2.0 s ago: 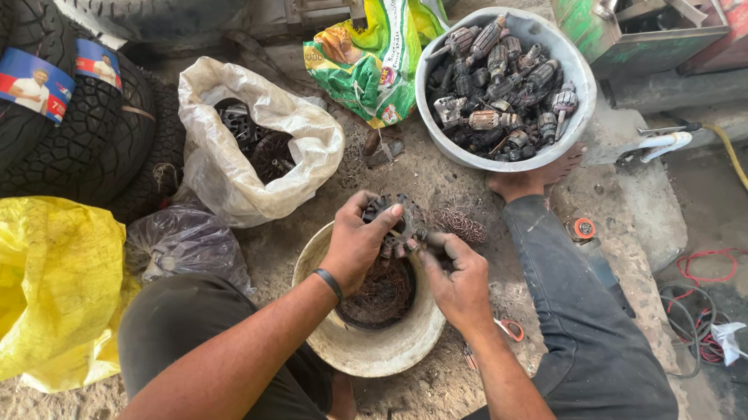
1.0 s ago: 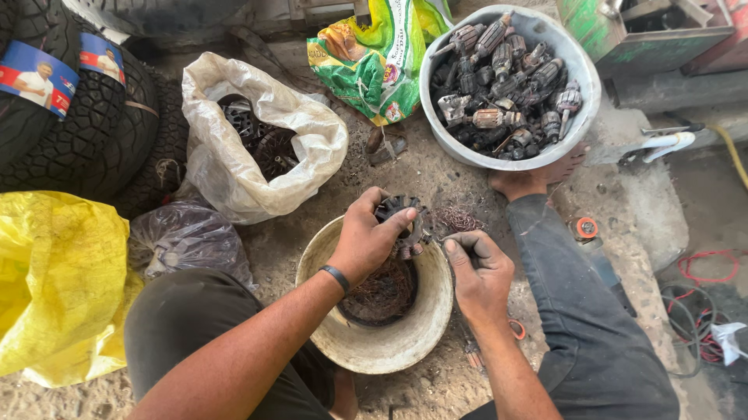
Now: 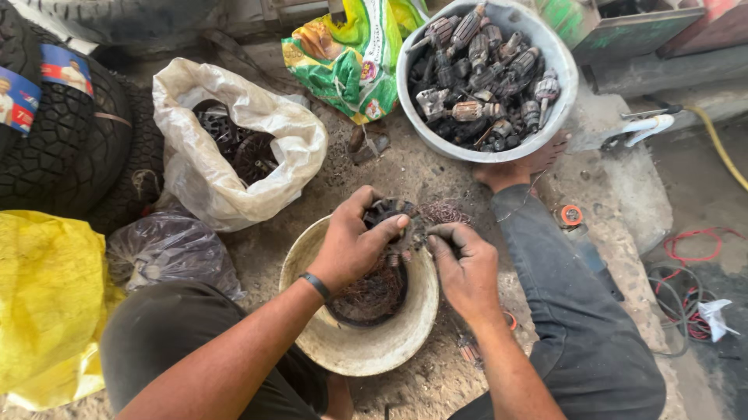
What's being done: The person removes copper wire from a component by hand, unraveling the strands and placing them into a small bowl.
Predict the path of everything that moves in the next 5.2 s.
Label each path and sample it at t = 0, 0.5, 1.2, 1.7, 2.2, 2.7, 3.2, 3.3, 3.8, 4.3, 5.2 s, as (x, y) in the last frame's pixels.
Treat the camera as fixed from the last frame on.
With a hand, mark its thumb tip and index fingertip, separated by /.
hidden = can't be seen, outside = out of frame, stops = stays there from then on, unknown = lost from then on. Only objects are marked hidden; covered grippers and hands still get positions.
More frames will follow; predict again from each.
round slotted motor stator: (393, 226) (385, 225) (382, 218) (381, 211) (370, 215) (360, 210) (378, 221) (364, 211) (359, 213) (368, 214) (360, 215)
thin copper wire strand: (427, 234) (436, 230) (423, 233) (414, 236) (428, 237) (420, 234) (413, 232) (417, 239) (412, 242) (407, 245) (410, 240)
left hand: (405, 217)/(386, 213) (400, 209)/(384, 206) (390, 204)/(374, 208) (389, 201)/(367, 201) (369, 194)/(365, 200) (370, 189)/(361, 194) (379, 202)/(368, 207) (372, 195)/(359, 203) (365, 192)/(354, 200) (372, 194)/(366, 198) (367, 191)/(360, 197)
right hand: (434, 238)/(431, 231) (444, 235)/(442, 233) (432, 239)/(442, 207) (416, 244)/(414, 243) (432, 233)/(435, 238) (438, 227)/(446, 212) (422, 235)/(419, 233) (421, 242)/(418, 245) (429, 284)/(430, 279) (409, 251)/(410, 253) (437, 250)/(444, 233)

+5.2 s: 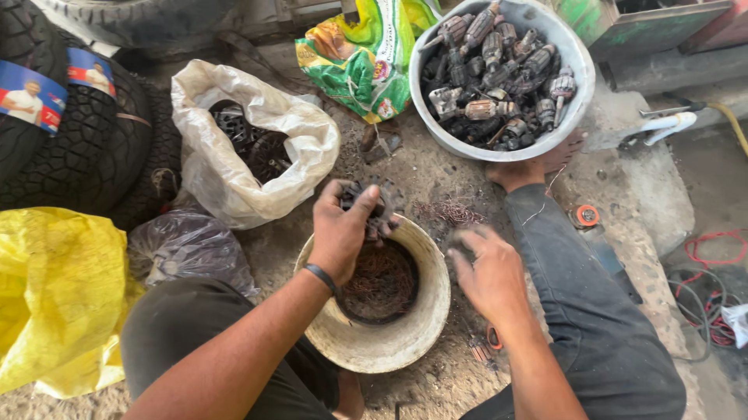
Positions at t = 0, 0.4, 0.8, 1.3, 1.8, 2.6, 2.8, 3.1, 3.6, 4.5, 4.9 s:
round slotted motor stator: (368, 210) (385, 212) (377, 208) (386, 214) (381, 213) (369, 205) (357, 208) (356, 218) (386, 216) (378, 208) (398, 220)
thin copper wire strand: (419, 236) (420, 233) (410, 252) (413, 235) (424, 229) hidden hidden hidden hidden (441, 238) (425, 226)
left hand: (376, 187)/(369, 192) (399, 200)/(381, 201) (384, 191)/(371, 198) (389, 196)/(382, 200) (389, 194)/(378, 201) (373, 184)/(360, 191) (363, 190)/(352, 196) (365, 195)/(353, 199) (395, 205)/(379, 203) (386, 191)/(375, 198) (405, 206)/(386, 211)
right hand: (446, 246)/(453, 229) (429, 244)/(427, 248) (429, 264)/(432, 266) (414, 248)/(408, 239) (435, 234)/(432, 240) (460, 242)/(474, 197) (465, 323)/(471, 242) (320, 350)/(291, 298) (424, 257)/(424, 228) (444, 242)/(450, 249) (426, 248)/(429, 236)

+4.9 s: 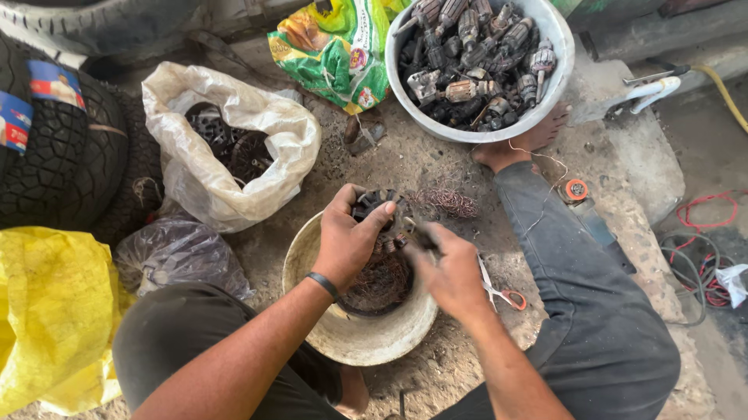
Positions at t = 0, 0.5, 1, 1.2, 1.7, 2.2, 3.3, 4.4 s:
round slotted motor stator: (383, 219) (365, 211) (374, 214) (380, 218) (365, 208) stops
thin copper wire strand: (410, 224) (423, 239) (405, 217) (413, 227) (419, 257) hidden (459, 231) hidden
left hand: (389, 205)/(371, 211) (373, 192)/(362, 200) (380, 197)/(370, 202) (391, 204)/(375, 208) (374, 190)/(362, 196) (378, 197)/(367, 202) (371, 190)/(360, 196) (370, 190)/(361, 197)
right hand: (413, 245)/(416, 233) (425, 255)/(436, 266) (408, 251)/(412, 229) (416, 236)/(415, 240) (420, 260)/(426, 268) (421, 249)/(438, 201) (468, 233)/(477, 218) (436, 267)/(435, 260)

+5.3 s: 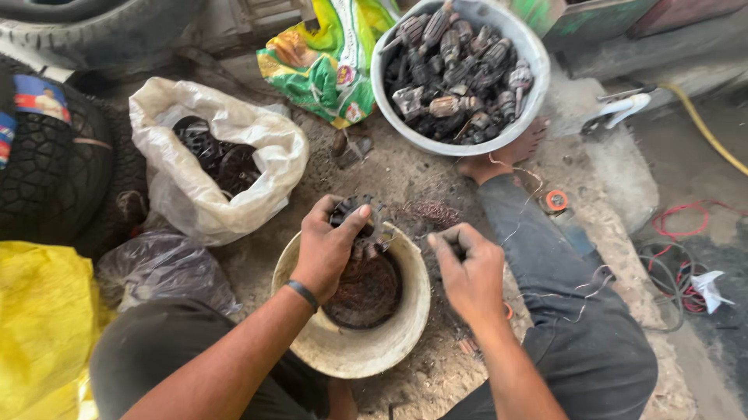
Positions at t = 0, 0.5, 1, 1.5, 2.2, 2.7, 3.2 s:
round slotted motor stator: (358, 225) (361, 226) (363, 229) (346, 219) (366, 237) (351, 218) (372, 233)
thin copper wire strand: (423, 237) (415, 241) (408, 245) (406, 248) (403, 253) (392, 287) (403, 241)
left hand: (367, 205)/(360, 211) (374, 211)/(360, 215) (365, 212)/(358, 219) (352, 203)/(339, 210) (372, 214)/(364, 217) (357, 204)/(347, 211) (378, 215)/(371, 216)
right hand: (431, 244)/(436, 251) (414, 256)/(426, 218) (411, 254)/(411, 253) (437, 251)/(440, 255) (410, 256)/(408, 248) (408, 288)/(407, 283) (396, 267)/(396, 259)

